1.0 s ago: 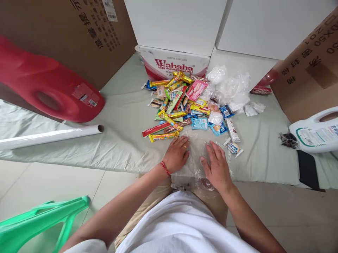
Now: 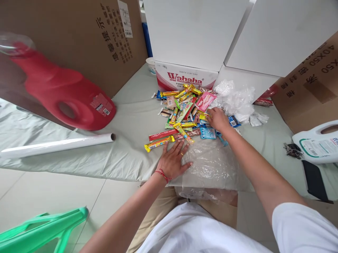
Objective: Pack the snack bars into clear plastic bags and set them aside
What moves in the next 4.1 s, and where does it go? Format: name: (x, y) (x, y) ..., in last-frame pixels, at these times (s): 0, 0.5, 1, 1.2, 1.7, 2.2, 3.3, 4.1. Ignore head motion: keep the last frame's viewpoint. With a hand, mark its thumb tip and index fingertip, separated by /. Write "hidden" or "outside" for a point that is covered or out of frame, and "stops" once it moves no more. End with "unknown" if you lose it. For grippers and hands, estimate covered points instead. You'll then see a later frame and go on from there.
clear plastic sheet: (209, 165) (209, 165) (208, 165) (207, 166) (209, 166) (207, 171) (204, 174) (200, 175)
yellow and white snack packet: (204, 117) (204, 117) (207, 116) (208, 117) (222, 111) (205, 159) (206, 162) (202, 163)
left hand: (192, 162)/(189, 145) (192, 165)/(189, 146) (193, 165)/(190, 146) (192, 165)/(189, 146) (193, 165)/(189, 144) (192, 165)/(189, 145) (183, 159)/(181, 158) (179, 158)/(175, 157)
right hand: (207, 116)/(208, 112) (211, 116)/(211, 113) (209, 121)/(213, 113) (211, 126)/(213, 115) (219, 123)/(224, 105) (211, 170)/(205, 151) (210, 172)/(209, 153) (205, 174)/(206, 154)

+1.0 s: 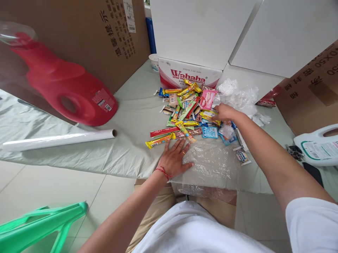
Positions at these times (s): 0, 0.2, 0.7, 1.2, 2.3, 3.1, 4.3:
clear plastic sheet: (209, 164) (208, 165) (210, 166) (208, 171) (205, 173) (200, 173) (207, 165)
yellow and white snack packet: (209, 115) (210, 116) (225, 110) (206, 158) (206, 160) (202, 162) (207, 162)
left hand: (194, 164)/(191, 144) (193, 163)/(191, 145) (194, 163)/(190, 142) (193, 163)/(191, 143) (184, 158)/(182, 157) (180, 157)/(177, 155) (185, 154)/(183, 153)
right hand: (210, 120)/(215, 112) (213, 126)/(215, 115) (222, 123)/(227, 104) (211, 169)/(206, 150) (211, 171)/(210, 152) (206, 173)/(207, 153) (234, 170)/(229, 169)

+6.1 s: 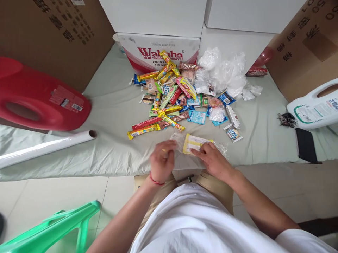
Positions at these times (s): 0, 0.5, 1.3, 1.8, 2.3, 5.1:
clear plastic sheet: (198, 145) (197, 146) (203, 145) (207, 150) (194, 140) hidden
yellow and white snack packet: (197, 145) (197, 146) (199, 144) (200, 146) (192, 140) hidden
right hand: (201, 156)/(189, 150) (202, 155)/(190, 154) (208, 161)/(203, 163) (221, 152)/(221, 153) (198, 140)/(198, 143) unknown

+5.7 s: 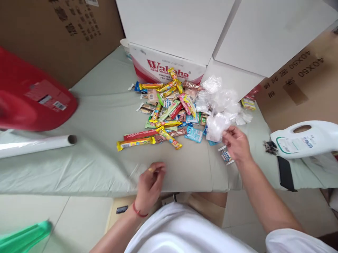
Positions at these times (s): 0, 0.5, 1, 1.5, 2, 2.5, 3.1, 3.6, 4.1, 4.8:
clear plastic sheet: (214, 128) (180, 163) (183, 164) (189, 171) (175, 183) (170, 173) (178, 169) (190, 170) (188, 168) (186, 170)
crumpled plastic wad: (222, 122) (210, 155) (211, 166) (213, 182) (238, 130) (232, 119) (226, 104) hidden hidden hidden
left hand: (163, 168)/(165, 168) (178, 162)/(174, 163) (183, 163)/(177, 166) (173, 169)/(168, 171) (170, 178)/(171, 175) (169, 171)/(159, 170) (163, 163)/(161, 173) (197, 191)/(191, 181) (160, 164)/(155, 167) (162, 165)/(157, 168)
right hand: (221, 132)/(226, 131) (211, 162)/(215, 162) (189, 176)/(189, 167) (204, 165)/(206, 167) (246, 122)/(230, 123) unknown

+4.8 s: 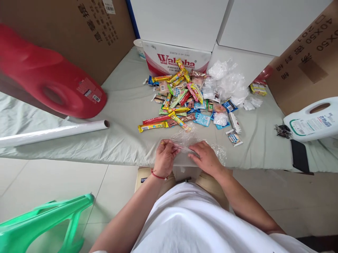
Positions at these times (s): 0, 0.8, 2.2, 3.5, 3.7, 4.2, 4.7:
clear plastic sheet: (195, 145) (188, 143) (192, 143) (193, 151) (197, 151) (199, 152) (197, 155)
left hand: (174, 139)/(170, 144) (175, 141)/(177, 145) (170, 149)/(173, 149) (183, 147)/(185, 142) (184, 147)/(184, 137) (179, 146)/(179, 135) (184, 150)/(183, 137)
right hand: (189, 154)/(188, 149) (186, 149)/(184, 151) (216, 140)/(217, 142) (210, 134)/(213, 138) (221, 132)/(221, 132) (228, 165)/(222, 160) (180, 128)/(180, 123)

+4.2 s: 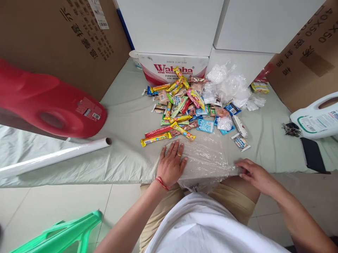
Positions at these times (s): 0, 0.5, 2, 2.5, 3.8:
clear plastic sheet: (206, 160) (205, 165) (203, 164) (203, 168) (200, 169)
pair of yellow snack bars: (156, 138) (156, 138) (199, 121) (199, 139) (191, 158)
brown snack bar: (189, 126) hidden (200, 141) (199, 129) (216, 129)
left hand: (185, 157)/(184, 144) (190, 161)/(188, 147) (189, 148)/(190, 139) (186, 153)/(188, 140) (180, 147)/(185, 137)
right hand: (239, 173)/(231, 167) (184, 138)/(184, 131) (196, 130)/(198, 126) (200, 146)/(198, 142) (197, 166)/(193, 149)

